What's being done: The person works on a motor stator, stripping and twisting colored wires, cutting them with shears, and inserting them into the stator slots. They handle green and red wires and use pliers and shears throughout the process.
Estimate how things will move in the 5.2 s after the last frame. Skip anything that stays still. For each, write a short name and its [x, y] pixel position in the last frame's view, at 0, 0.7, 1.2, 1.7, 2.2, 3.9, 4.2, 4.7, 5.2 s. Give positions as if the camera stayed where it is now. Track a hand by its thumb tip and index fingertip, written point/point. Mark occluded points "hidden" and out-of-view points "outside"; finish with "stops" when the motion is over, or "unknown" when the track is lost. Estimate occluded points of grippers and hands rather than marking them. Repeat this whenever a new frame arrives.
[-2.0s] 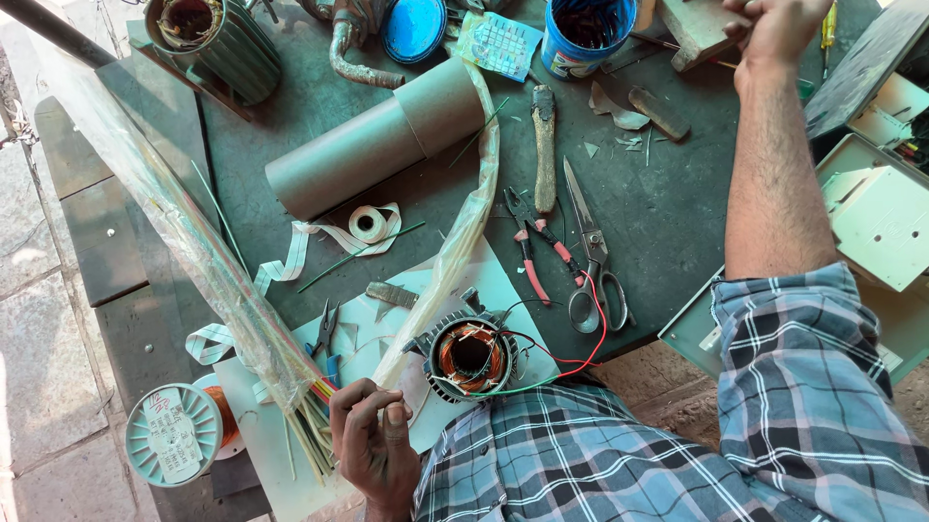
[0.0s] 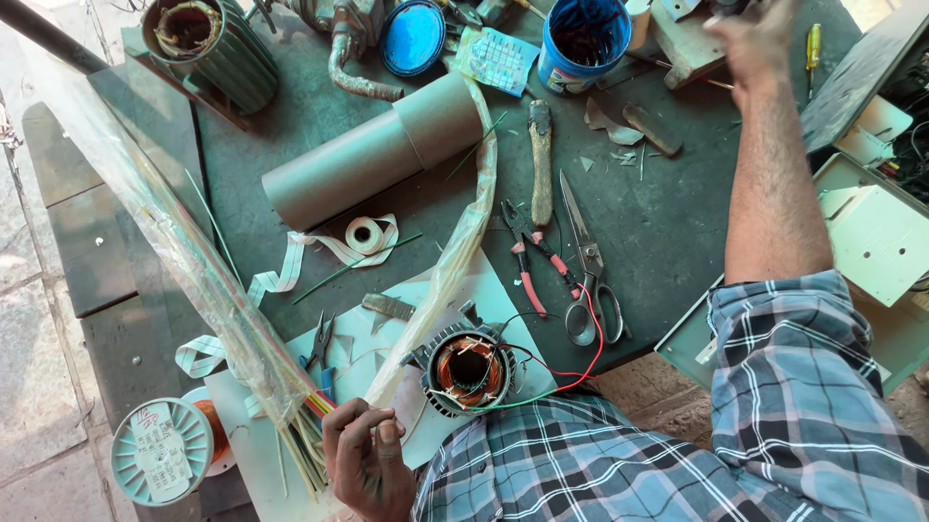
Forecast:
left hand: [384, 416]/[381, 408] [392, 403]/[387, 397] [398, 413]/[388, 406] [407, 395]/[394, 378] [434, 381]/[424, 359] [317, 340]/[301, 331] [344, 294]/[328, 291] [381, 310]/[366, 289] [365, 329]/[349, 308]
right hand: [703, 22]/outside [740, 60]/outside unknown

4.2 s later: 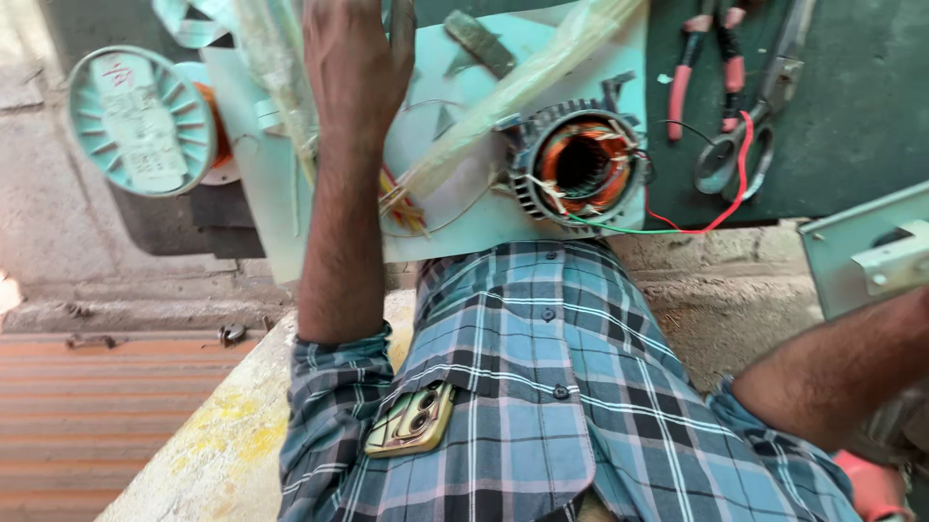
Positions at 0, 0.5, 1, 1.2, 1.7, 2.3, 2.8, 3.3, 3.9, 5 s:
large metal shears: [784, 80] [784, 80] [784, 80] [784, 80] [784, 80] [784, 80] [923, 2] outside [753, 113] [689, 154]
thin green insulation sleeve: hidden hidden hidden [734, 20] [733, 70] [721, 84] [740, 89] outside [614, 33] [614, 82]
left hand: [401, 5]/outside [464, 58]/[455, 11] [457, 87]/[445, 38] [545, 110]/[528, 33] [589, 115]/[594, 89] [579, 137]/[576, 110] [576, 124]/[584, 101] [555, 80]/[547, 56] [545, 63]/[553, 35] [595, 123]/[577, 84]

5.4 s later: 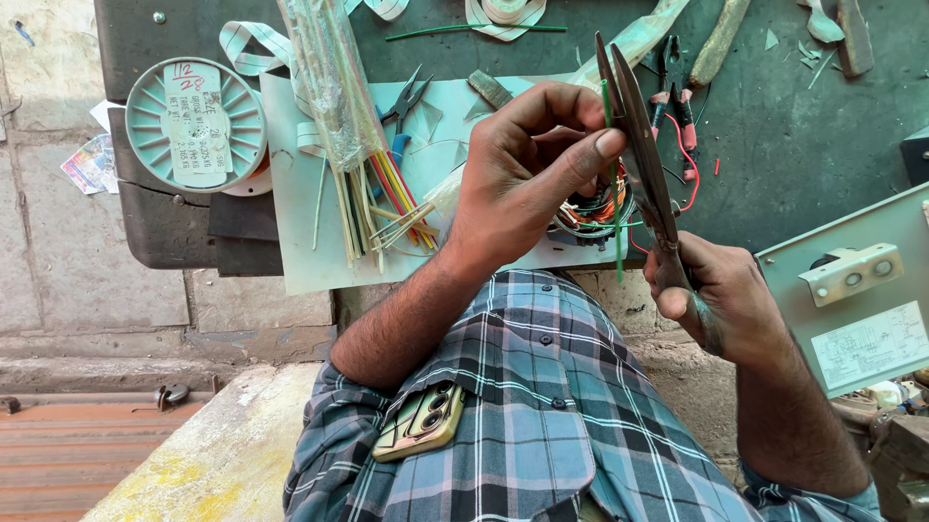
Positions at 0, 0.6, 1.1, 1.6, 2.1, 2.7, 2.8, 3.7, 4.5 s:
large metal shears: [656, 203] [653, 200] [648, 200] [644, 198] [636, 201] [636, 207] [676, 185] [757, 170] [757, 170]
thin green insulation sleeve: [614, 174] [628, 171] [631, 174] [628, 173] [619, 170] [603, 156] [594, 165] [612, 234] hidden
left hand: [611, 145]/[605, 127] [615, 140]/[602, 125] [610, 138]/[609, 127] [607, 140]/[602, 136] [596, 144]/[593, 138] [596, 121]/[591, 105] [580, 122]/[583, 95] [584, 221]/[588, 201] [544, 159]/[553, 145]
right hand: [664, 304]/[659, 278] [668, 305]/[655, 278] [653, 308]/[650, 271] [650, 308]/[644, 268] [644, 303]/[649, 275] [674, 305]/[642, 278] [689, 279]/[679, 258] [633, 255]/[628, 209] [627, 238]/[638, 226]

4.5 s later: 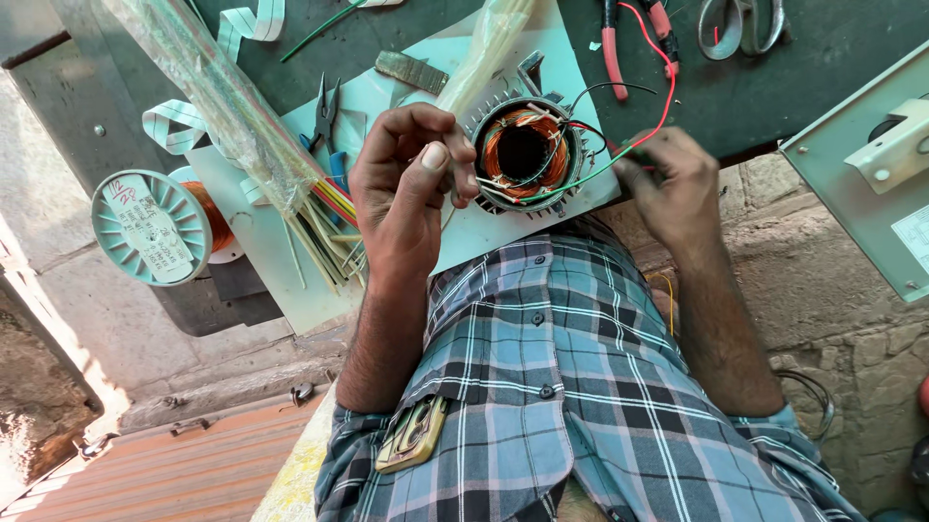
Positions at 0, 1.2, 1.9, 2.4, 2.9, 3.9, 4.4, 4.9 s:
thin green insulation sleeve: hidden [674, 180] [780, 173] [740, 196] [646, 84] [622, 134] [636, 130] [620, 97]
red lead wire: [599, 136] [650, 148] [696, 159] [629, 152] [622, 167] [588, 139] [568, 140] [528, 132]
left hand: [439, 152]/[447, 129] [618, 149]/[654, 113] [647, 154]/[659, 121] [543, 92]/[550, 53] [585, 110]/[588, 93] [528, 133]/[546, 106] [523, 139]/[536, 110] [513, 122]/[510, 117]
right hand: [623, 164]/[631, 144] [664, 163]/[663, 148] [755, 161]/[768, 152] [726, 193]/[737, 164] [649, 95]/[638, 53] [604, 151]/[599, 126] [627, 143]/[626, 120] [617, 108]/[619, 100]

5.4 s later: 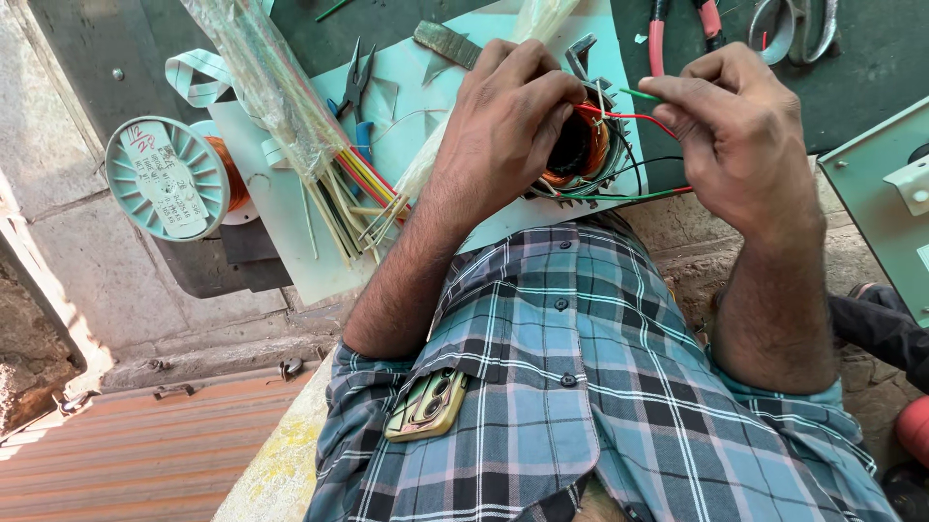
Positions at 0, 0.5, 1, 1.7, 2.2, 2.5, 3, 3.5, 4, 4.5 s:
thin green insulation sleeve: [646, 97] [606, 109] [603, 107] [617, 116] [616, 122] [615, 120] [628, 114] [621, 122] [630, 115] [631, 114]
left hand: [568, 106]/[574, 94] [571, 106]/[576, 91] [573, 114]/[585, 90] [580, 117]/[598, 99] [574, 122]/[598, 109] [574, 123]/[596, 105] [578, 125]/[599, 100] [572, 128]/[599, 110] stops
right hand: [658, 112]/[652, 87] [630, 116]/[631, 100] [624, 112]/[628, 101] [644, 121]/[633, 107] [666, 118]/[643, 114] [660, 119]/[642, 114] [659, 117]/[654, 107] [657, 118]/[644, 110] [660, 112]/[658, 107] [658, 113]/[656, 108]

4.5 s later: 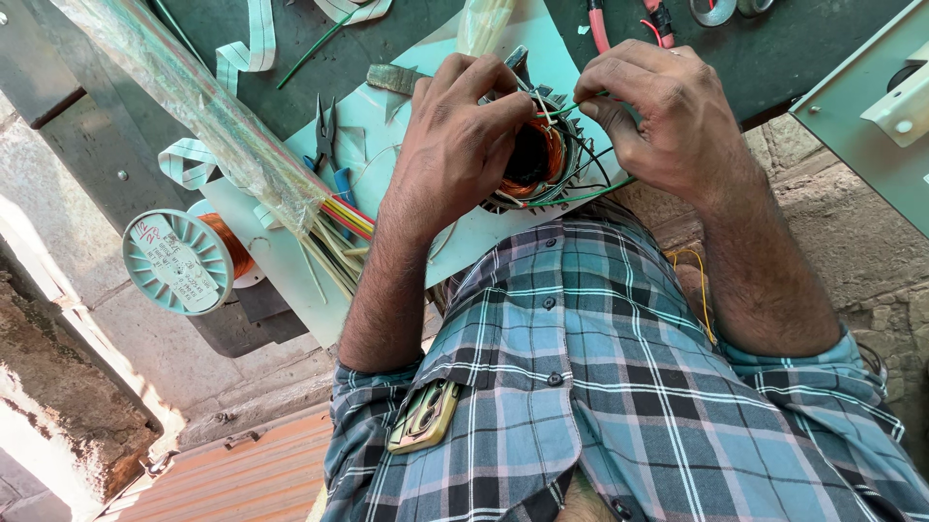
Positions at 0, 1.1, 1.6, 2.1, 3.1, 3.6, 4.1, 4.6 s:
large metal shears: [730, 9] [730, 9] [730, 9] outside [654, 70] [654, 66] [642, 76] [641, 66]
thin green insulation sleeve: [566, 109] [650, 63] [632, 49] [524, 8] outside outside outside outside
left hand: [508, 132]/[528, 117] [595, 104]/[601, 48] [566, 84]/[564, 66] [509, 38]/[495, 41] outside outside outside [594, 5]/[579, 6]
right hand: [593, 102]/[587, 98] [672, 75]/[678, 71] unknown

